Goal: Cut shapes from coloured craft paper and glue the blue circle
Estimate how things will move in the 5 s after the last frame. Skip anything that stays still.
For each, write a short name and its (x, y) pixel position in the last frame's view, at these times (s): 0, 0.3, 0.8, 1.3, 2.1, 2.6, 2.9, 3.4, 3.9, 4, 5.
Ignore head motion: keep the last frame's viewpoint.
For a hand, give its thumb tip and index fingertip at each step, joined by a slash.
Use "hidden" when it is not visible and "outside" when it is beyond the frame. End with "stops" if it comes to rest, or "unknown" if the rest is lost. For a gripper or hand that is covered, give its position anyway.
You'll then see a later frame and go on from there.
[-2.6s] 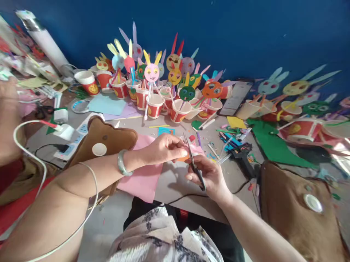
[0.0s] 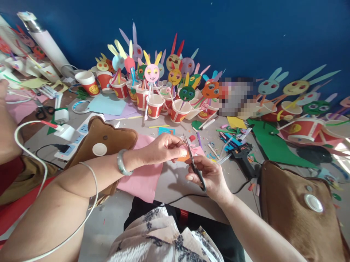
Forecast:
black-handled scissors: (193, 163) (193, 163) (193, 163) (194, 162) (197, 162) (204, 162) (213, 161) (200, 161) (204, 155) (203, 156) (161, 149)
small pink paper cutout: (185, 149) (186, 149) (185, 148) (185, 146) (182, 139) (188, 149) (188, 168) (183, 164) hidden hidden hidden
left hand: (188, 152)/(179, 158) (188, 151)/(177, 157) (187, 150)/(177, 155) (186, 149)/(177, 154) (184, 140)/(180, 145) (191, 151)/(184, 155) (192, 174)/(186, 175) (187, 168)/(180, 169) (169, 164)/(161, 166) (162, 158)/(156, 161) (141, 148)/(137, 146)
right hand: (185, 177)/(187, 164) (184, 177)/(188, 164) (185, 176)/(188, 165) (184, 176)/(188, 165) (189, 174)/(192, 164) (212, 175)/(194, 168) (193, 166)/(203, 154) (184, 167)/(191, 157) (186, 161)/(195, 153) (186, 161)/(195, 153) (145, 149)/(154, 147)

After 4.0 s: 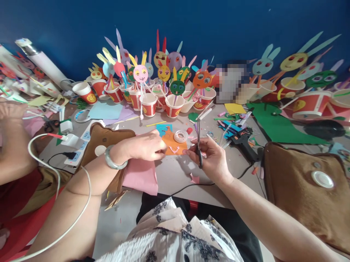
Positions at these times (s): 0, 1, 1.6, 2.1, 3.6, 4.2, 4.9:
black-handled scissors: (199, 146) (159, 145) (190, 133) (183, 136) (212, 127) (210, 128) (208, 127)
orange paper sheet: (175, 144) (175, 144) (175, 144) (171, 145) (185, 138) (190, 139) (184, 119)
left hand: (161, 154)/(155, 157) (139, 147)/(135, 145) (160, 142)/(160, 137) (162, 145)/(158, 140) (178, 146)/(180, 137) (176, 135)/(172, 134) (172, 124)/(167, 124)
right hand: (182, 153)/(192, 144) (144, 147)/(153, 144) (183, 135)/(186, 128) (184, 140)/(181, 130) (195, 133)/(203, 124) (193, 133)/(201, 124) (195, 130)/(201, 123)

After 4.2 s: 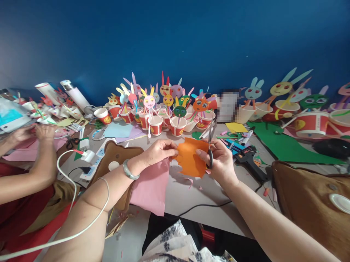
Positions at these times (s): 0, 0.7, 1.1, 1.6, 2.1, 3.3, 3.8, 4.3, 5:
black-handled scissors: (210, 147) (209, 146) (218, 144) (189, 160) stops
orange paper sheet: (192, 156) (186, 140) (185, 144) (169, 124) (178, 134) stops
left hand: (180, 153)/(176, 152) (176, 144)/(172, 143) (179, 150)/(178, 149) (173, 135)/(170, 135) (181, 149)/(180, 144) (183, 150)/(180, 144) (184, 150)/(180, 145) (181, 149)/(180, 146) (180, 148)/(179, 142)
right hand: (195, 151)/(202, 143) (197, 149)/(202, 143) (203, 145)/(208, 139) (182, 167)/(182, 158) (184, 168)/(185, 163) (184, 167)/(188, 163) (184, 167)/(188, 163) (183, 168)/(186, 162) (183, 169)/(185, 162)

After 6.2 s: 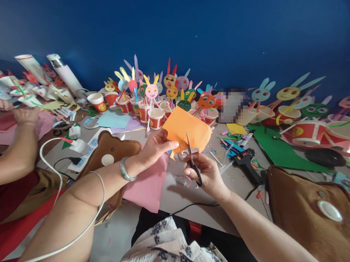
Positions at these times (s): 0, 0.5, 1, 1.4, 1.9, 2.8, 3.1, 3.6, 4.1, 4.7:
orange paper sheet: (186, 130) (187, 130) (189, 131) (190, 131) (189, 131) (191, 133) (191, 134) (191, 134) (182, 126) (175, 124)
left hand: (180, 143)/(175, 140) (179, 141)/(173, 140) (184, 142)/(179, 141) (186, 148)/(182, 148) (184, 149)/(182, 150) (183, 148)/(180, 148) (182, 148)/(181, 148) (181, 148)/(180, 147) (172, 137)/(173, 137) (171, 140)/(172, 138)
right hand: (182, 170)/(186, 162) (182, 171)/(186, 162) (181, 171)/(185, 162) (180, 171)/(180, 159) (180, 171)/(180, 159) (180, 171)/(183, 161) (181, 172)/(183, 162) (180, 172)/(183, 162) (178, 172)/(180, 163) (186, 178)/(186, 169)

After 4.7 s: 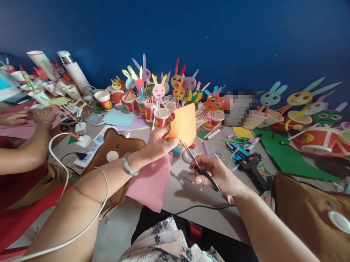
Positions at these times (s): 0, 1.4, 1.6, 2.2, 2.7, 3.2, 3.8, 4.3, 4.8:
orange paper sheet: (183, 124) (197, 135) (197, 135) (198, 135) (200, 135) (200, 135) (201, 137) (203, 138) (208, 139)
left hand: (178, 140)/(179, 138) (187, 151)/(186, 150) (187, 151)/(186, 150) (187, 151)/(187, 150) (186, 152)/(185, 151) (187, 152)/(186, 151) (187, 153)/(186, 153) (186, 153)/(186, 153) (186, 153)/(183, 153)

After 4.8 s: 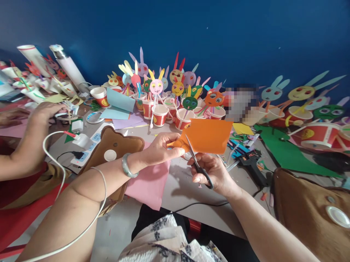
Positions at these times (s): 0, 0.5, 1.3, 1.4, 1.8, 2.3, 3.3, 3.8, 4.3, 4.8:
black-handled scissors: (196, 162) (196, 162) (196, 163) (196, 163) (196, 162) (195, 163) (194, 162) (194, 162) (194, 162) (227, 146)
orange paper sheet: (207, 136) (210, 138) (213, 144) (214, 144) (214, 142) (212, 146) (207, 143) (207, 143) (207, 142) (194, 137)
left hand: (184, 151)/(182, 151) (185, 150)/(183, 150) (187, 150)/(184, 147) (188, 149)/(183, 147) (192, 149)/(186, 147) (190, 150)/(182, 151) (186, 149)/(179, 151) (187, 150)/(181, 152) (188, 148)/(182, 149) (185, 141)/(184, 141)
right hand: (190, 179)/(190, 165) (190, 180)/(190, 165) (192, 179)/(191, 165) (191, 179)/(191, 164) (191, 178)/(190, 164) (187, 178)/(189, 165) (188, 180)/(188, 165) (187, 177)/(188, 166) (187, 174)/(188, 165) (209, 146)/(219, 142)

